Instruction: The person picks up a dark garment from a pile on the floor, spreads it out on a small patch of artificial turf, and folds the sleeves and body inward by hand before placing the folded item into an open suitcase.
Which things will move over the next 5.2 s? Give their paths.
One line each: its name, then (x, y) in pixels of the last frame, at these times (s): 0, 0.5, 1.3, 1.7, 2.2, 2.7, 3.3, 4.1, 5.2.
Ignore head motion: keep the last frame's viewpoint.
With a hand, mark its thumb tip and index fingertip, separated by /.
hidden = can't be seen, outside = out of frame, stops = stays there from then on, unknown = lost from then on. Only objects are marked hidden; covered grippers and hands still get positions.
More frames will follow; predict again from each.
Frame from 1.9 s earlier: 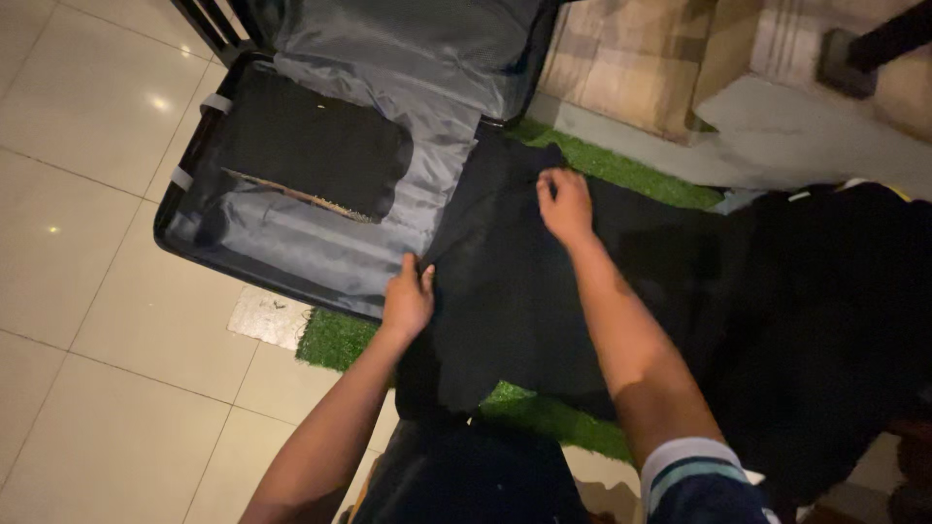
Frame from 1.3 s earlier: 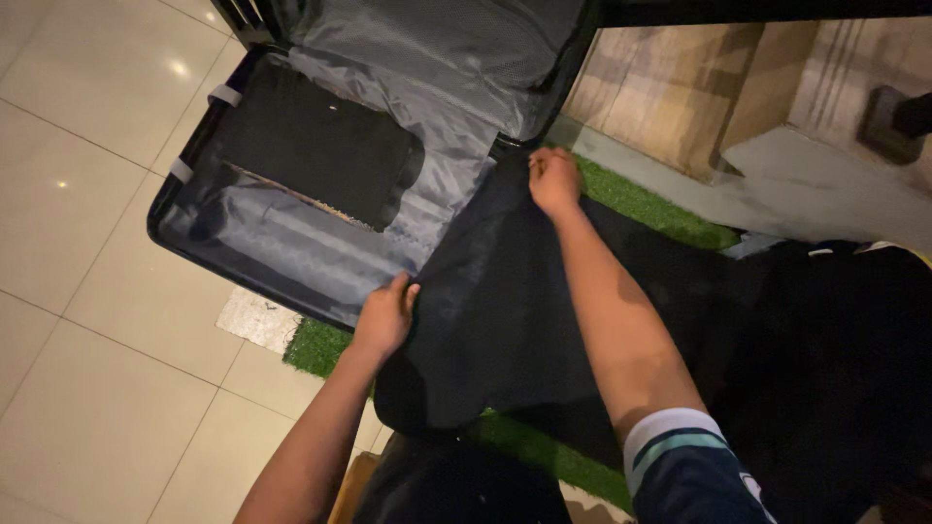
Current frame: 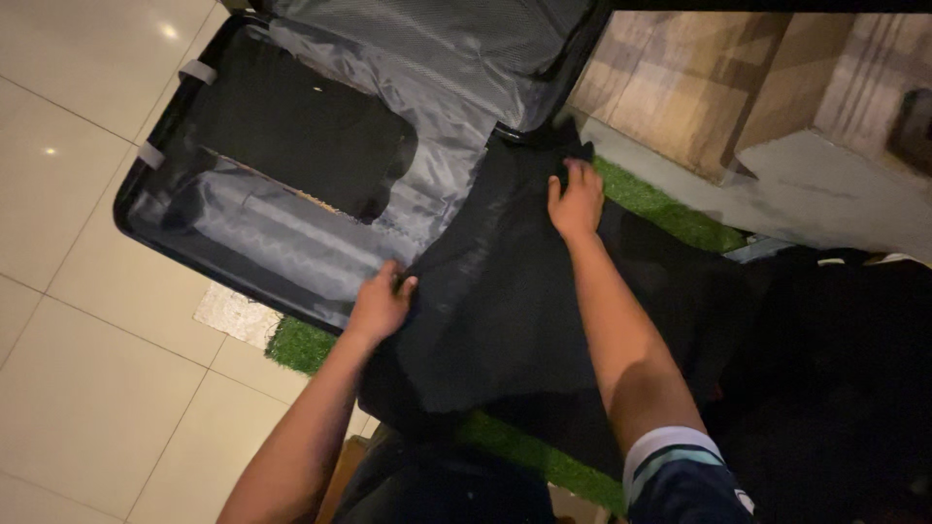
black T-shirt: (542, 306) (544, 300) (540, 322) (553, 332) (555, 327) (542, 331) (545, 335) (563, 337) (575, 314)
left hand: (413, 277)/(400, 271) (414, 291)/(397, 287) (390, 398)/(374, 374) (380, 403)/(384, 395) (371, 411)/(375, 413) (365, 412)/(371, 414) (351, 388)/(366, 379) (352, 326)/(362, 338) (393, 249)/(397, 250)
right hand: (553, 180)/(566, 160) (561, 161)/(563, 142) (553, 396)/(573, 373) (603, 451)/(635, 436) (616, 478)/(637, 471) (622, 479)/(633, 491) (618, 476)/(634, 475) (657, 477)/(663, 472) (678, 411)/(700, 406)

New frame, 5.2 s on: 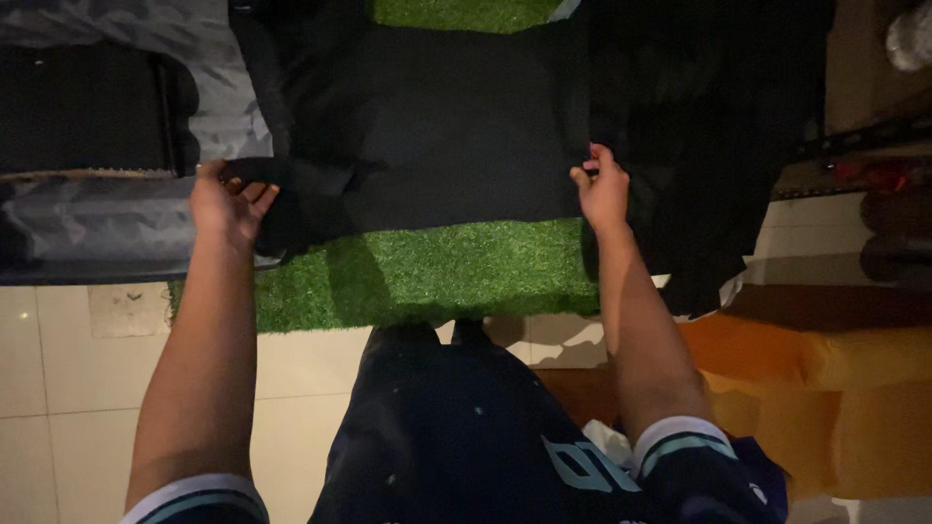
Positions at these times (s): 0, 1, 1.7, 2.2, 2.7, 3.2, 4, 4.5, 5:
black T-shirt: (430, 128) (423, 125) (409, 127) (386, 121) (379, 123) (400, 126) (391, 130) stops
left hand: (216, 161)/(235, 167) (280, 240)/(259, 236) (250, 231)/(240, 226) (260, 225)/(248, 230) (254, 228)/(247, 235) (294, 227)/(280, 223) (282, 234)/(276, 226) (258, 222)/(237, 213) (259, 236)/(250, 207)
right hand: (576, 166)/(592, 149) (578, 185)/(593, 171) (521, 195)/(528, 175) (275, 190)/(272, 158) (288, 114)/(286, 104) (290, 142)/(286, 120) (307, 124)/(311, 111) (287, 112)/(287, 100) (283, 107)/(285, 92)

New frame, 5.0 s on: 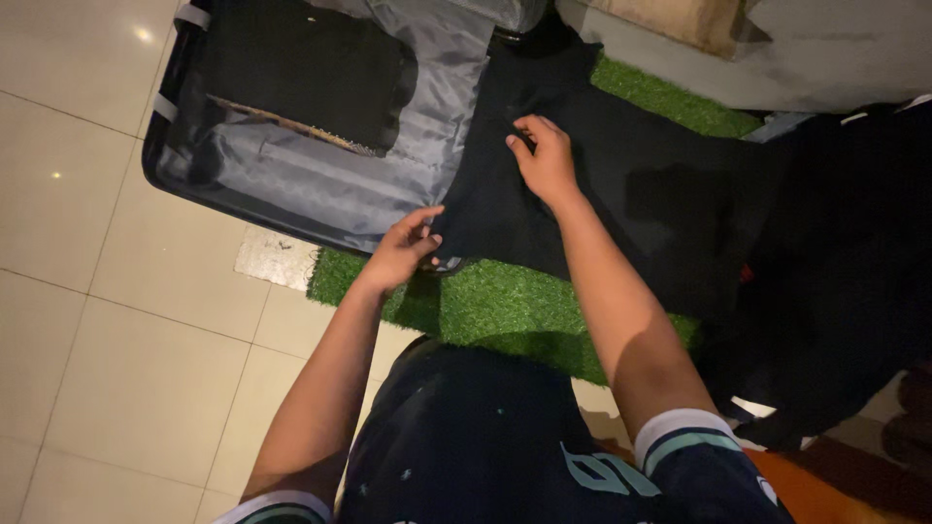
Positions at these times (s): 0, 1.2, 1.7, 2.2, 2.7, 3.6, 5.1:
black T-shirt: (600, 192) (602, 191) (602, 193) (604, 202) (604, 199) (608, 201) (586, 218)
left hand: (437, 240)/(439, 212) (430, 227)/(425, 235) (426, 232)/(425, 231) (438, 229)/(424, 241) (435, 233)/(426, 241) (435, 238)/(429, 241) (376, 215)/(368, 210)
right hand: (510, 139)/(518, 127) (549, 245)/(535, 230) (525, 257)/(528, 247) (541, 215)/(540, 195) (535, 214)/(532, 200) (537, 205)/(542, 194) (714, 343)/(725, 339)

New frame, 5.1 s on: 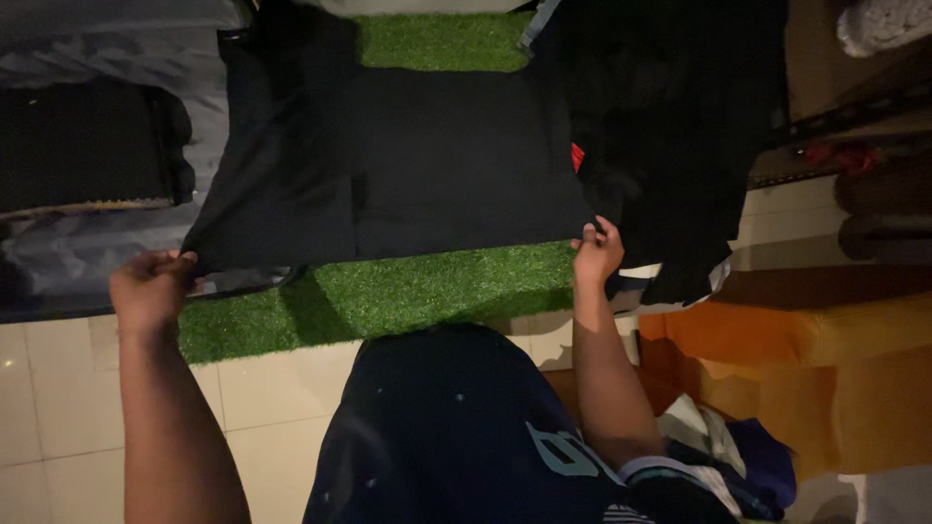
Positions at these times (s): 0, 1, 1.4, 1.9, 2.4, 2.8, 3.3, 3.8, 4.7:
left hand: (189, 257)/(181, 256) (198, 265)/(185, 261) (307, 233)/(299, 233) (263, 248)/(241, 240) (276, 249)/(250, 240) (278, 254)/(248, 236) (419, 241)/(418, 222) (429, 234)/(435, 217) (408, 279)/(395, 243)
right hand: (589, 226)/(597, 218) (560, 249)/(569, 251) (557, 253)/(566, 251) (563, 250)/(567, 250) (505, 243)/(519, 212) (517, 242)/(528, 221) (526, 228)/(525, 211) (529, 221)/(528, 214) (510, 241)/(519, 215)

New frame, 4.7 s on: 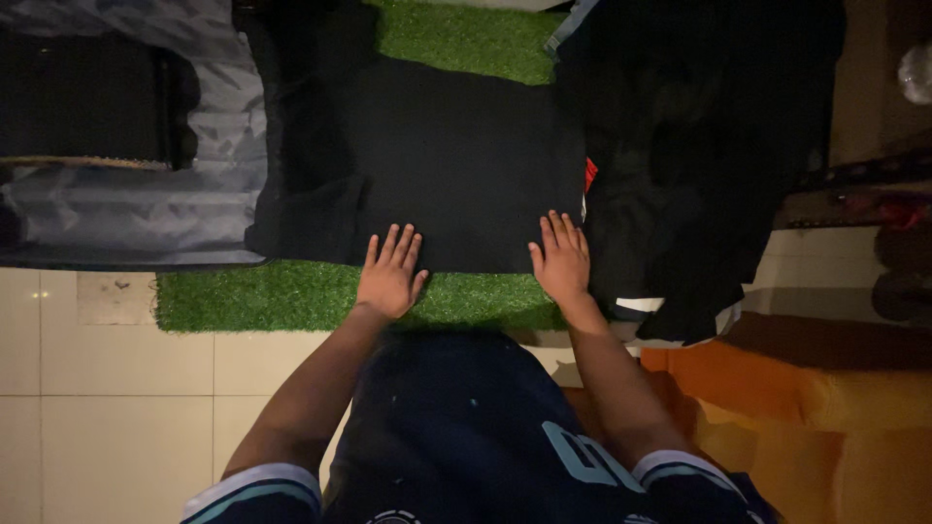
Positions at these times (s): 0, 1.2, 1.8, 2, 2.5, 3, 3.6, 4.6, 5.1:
black T-shirt: (428, 167) (428, 167) (428, 167) (430, 175) (421, 170) (419, 170) (419, 188) (423, 229) (426, 230)
left hand: (424, 272)/(416, 234) (364, 184)/(355, 181) (325, 69)/(318, 66) (333, 65)/(328, 64) (317, 50)/(319, 17) (304, 64)/(317, 36) (257, 90)/(254, 61) (242, 221)/(241, 196) (282, 123)/(275, 110)
right hand: (532, 244)/(544, 218) (537, 203)/(541, 194) (427, 96)/(429, 85) (386, 53)/(396, 29) (379, 65)/(377, 50) (470, 106)/(469, 73) (563, 136)/(561, 106) (577, 220)/(581, 208) (586, 173)/(589, 166)

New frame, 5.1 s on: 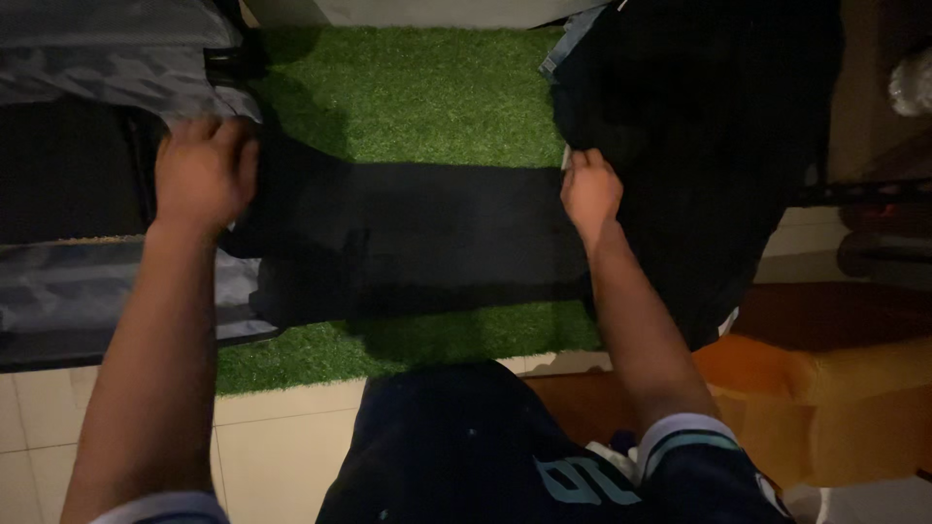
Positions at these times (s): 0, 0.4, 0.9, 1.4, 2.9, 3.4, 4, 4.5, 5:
black T-shirt: (415, 240) (425, 233) (414, 227) (416, 222) (429, 226) (412, 216) (412, 216) (412, 216) (400, 203)
left hand: (252, 145)/(242, 131) (268, 134)/(269, 115) (217, 154)/(213, 150) (222, 156)/(219, 153) (431, 203)/(432, 197) (429, 207)/(431, 199) (368, 228)/(362, 219) (234, 283)/(220, 270) (209, 221)/(215, 194)
right hand: (571, 166)/(574, 159) (578, 175)/(581, 168) (577, 139)/(579, 137) (579, 145)/(576, 134) (566, 143)/(564, 130) (543, 183)/(546, 169) (537, 188)/(537, 173) (431, 232)/(432, 228) (265, 239)/(260, 208)

